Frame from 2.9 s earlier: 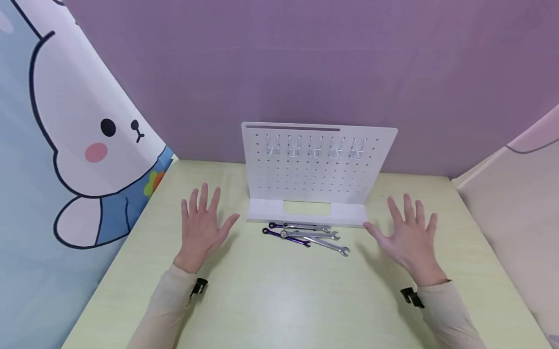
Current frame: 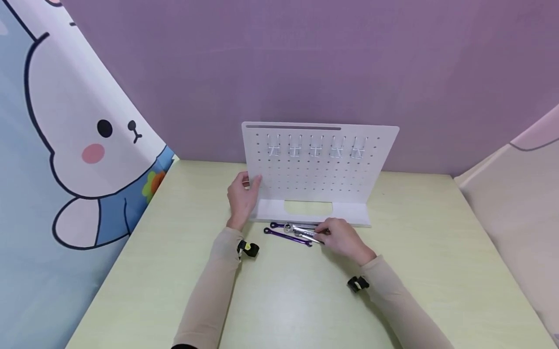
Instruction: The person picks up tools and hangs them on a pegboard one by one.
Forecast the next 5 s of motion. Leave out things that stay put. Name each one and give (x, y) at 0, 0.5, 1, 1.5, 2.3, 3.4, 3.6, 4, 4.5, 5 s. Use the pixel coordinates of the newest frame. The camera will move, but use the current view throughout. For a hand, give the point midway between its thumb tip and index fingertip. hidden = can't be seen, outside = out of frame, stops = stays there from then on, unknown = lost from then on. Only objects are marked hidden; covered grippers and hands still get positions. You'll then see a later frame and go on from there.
silver combination wrench: (312, 233) (312, 231) (310, 226) (308, 219) (301, 208) (296, 196) (296, 193) (291, 191) (288, 186) (283, 182)
right hand: (313, 236) (313, 236) (311, 232) (309, 224) (302, 216) (294, 198) (294, 196) (290, 192) (285, 186) (281, 182)

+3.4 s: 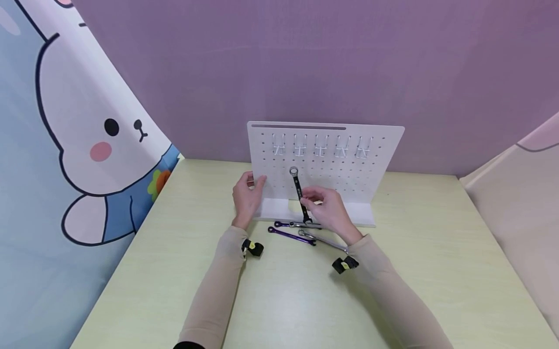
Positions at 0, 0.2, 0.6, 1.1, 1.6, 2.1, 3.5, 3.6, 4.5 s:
silver combination wrench: (300, 195) (300, 193) (296, 190) (292, 185) (288, 181) (286, 179) (288, 176) (288, 175) (281, 174)
right hand: (299, 197) (298, 195) (295, 191) (290, 186) (286, 181) (284, 178) (285, 174) (285, 174) (280, 175)

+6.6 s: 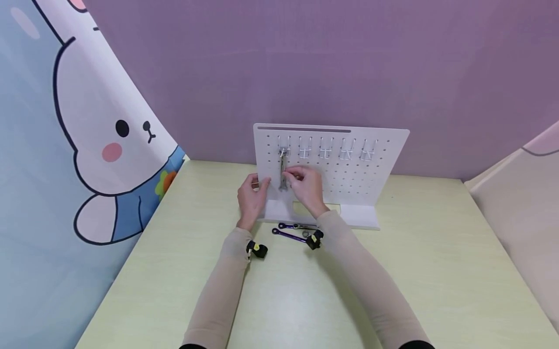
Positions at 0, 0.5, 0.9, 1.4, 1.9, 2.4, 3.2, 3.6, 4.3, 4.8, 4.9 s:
silver combination wrench: (331, 244) (331, 244) (331, 244) (331, 244) (331, 244) (331, 244) (331, 244) (341, 245) stops
right hand: (282, 173) (283, 174) (287, 179) (292, 190) (299, 205) (310, 221) (327, 241) (327, 246) stops

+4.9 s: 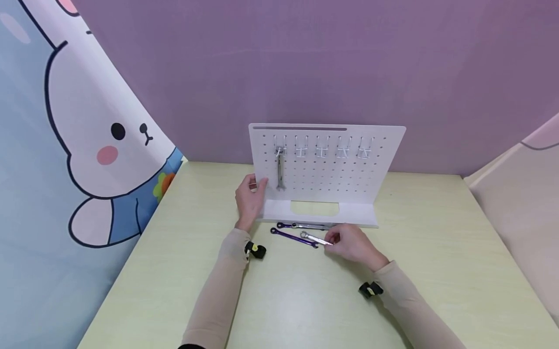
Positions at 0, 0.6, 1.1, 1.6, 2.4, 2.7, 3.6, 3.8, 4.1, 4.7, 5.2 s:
silver combination wrench: (329, 244) (331, 247) (329, 247) (327, 244) (321, 223) (319, 218) (309, 199) (307, 196) (304, 194) (299, 189) (298, 184)
right hand: (325, 248) (325, 248) (324, 246) (322, 241) (316, 220) (314, 213) (305, 194) (304, 191) (302, 188) (300, 182) (299, 177)

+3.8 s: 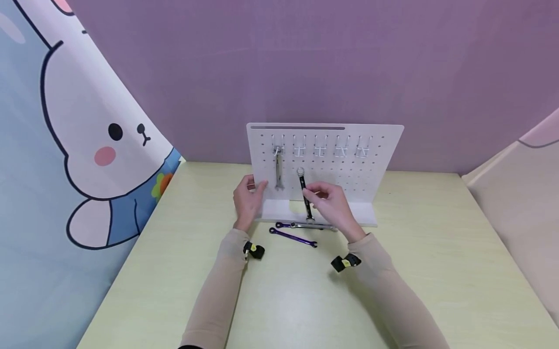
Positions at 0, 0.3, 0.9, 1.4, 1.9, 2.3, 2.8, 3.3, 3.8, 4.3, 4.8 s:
silver combination wrench: (306, 195) (304, 193) (302, 187) (301, 183) (299, 180) (300, 180) (300, 178) (301, 177) (300, 174) (299, 171) (299, 169)
right hand: (302, 191) (300, 188) (299, 181) (298, 176) (297, 174) (298, 173) (298, 171) stops

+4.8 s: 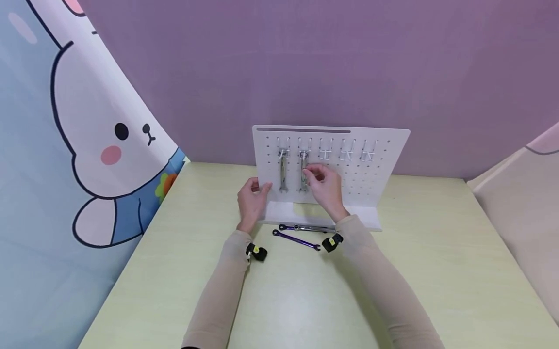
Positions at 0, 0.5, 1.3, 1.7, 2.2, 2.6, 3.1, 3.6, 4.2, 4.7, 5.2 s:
right hand: (302, 170) (302, 170) (302, 171) (305, 172) (308, 179) (306, 186) (306, 195) (307, 202) (310, 209) (313, 221) (315, 232)

